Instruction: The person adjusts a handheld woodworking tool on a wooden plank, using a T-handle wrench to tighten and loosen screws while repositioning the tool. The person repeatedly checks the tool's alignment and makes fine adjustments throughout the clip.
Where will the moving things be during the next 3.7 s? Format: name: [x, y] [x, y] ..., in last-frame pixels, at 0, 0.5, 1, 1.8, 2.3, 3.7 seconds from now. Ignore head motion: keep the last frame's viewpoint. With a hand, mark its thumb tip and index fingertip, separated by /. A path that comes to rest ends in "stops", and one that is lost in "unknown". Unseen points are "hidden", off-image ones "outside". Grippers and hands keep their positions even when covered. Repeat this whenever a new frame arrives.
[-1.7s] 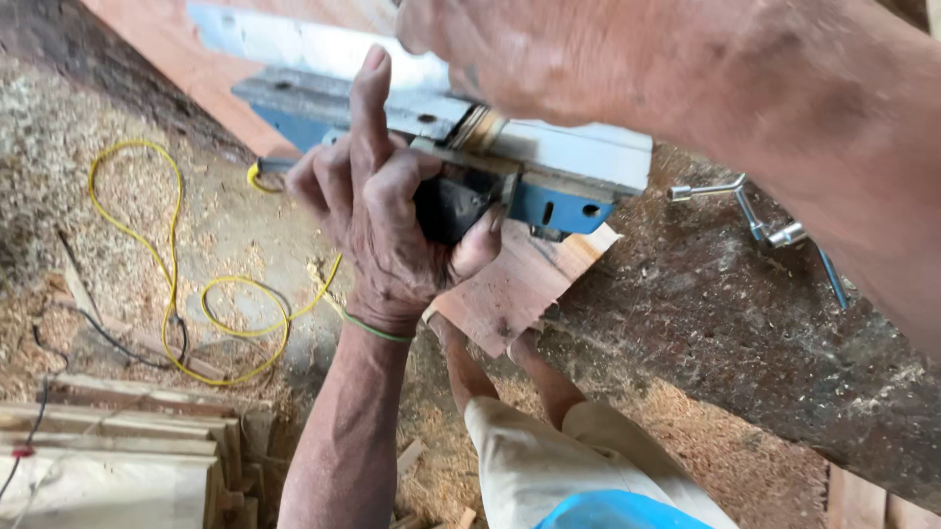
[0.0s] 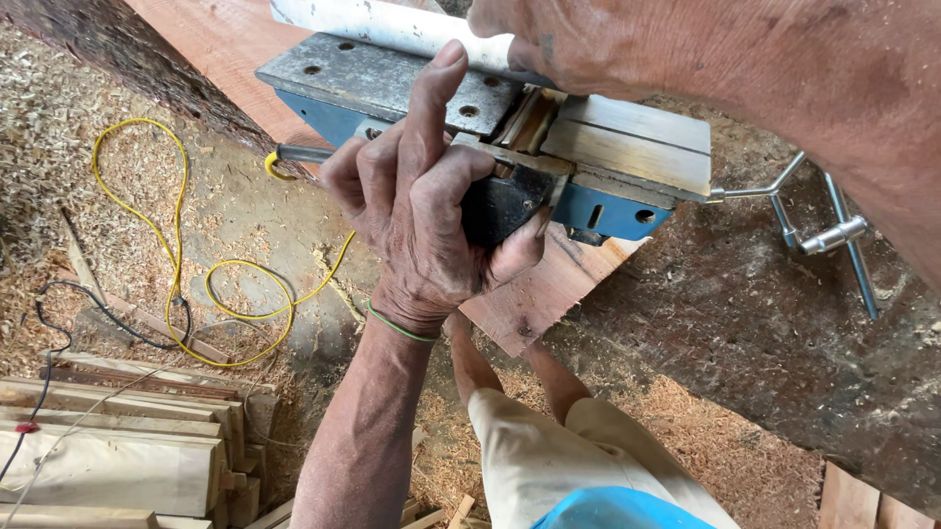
blue electric hand planer: [493, 135] [479, 126] [465, 122] [421, 90] [445, 96] [450, 109]
flat steel ruler: hidden [859, 49] [697, 256] [680, 198] hidden hidden
left hand: [553, 206]/[476, 162] [526, 208]/[452, 149] [527, 226]/[480, 155] [534, 224]/[485, 155] [541, 219]/[507, 142] [534, 210]/[529, 150]

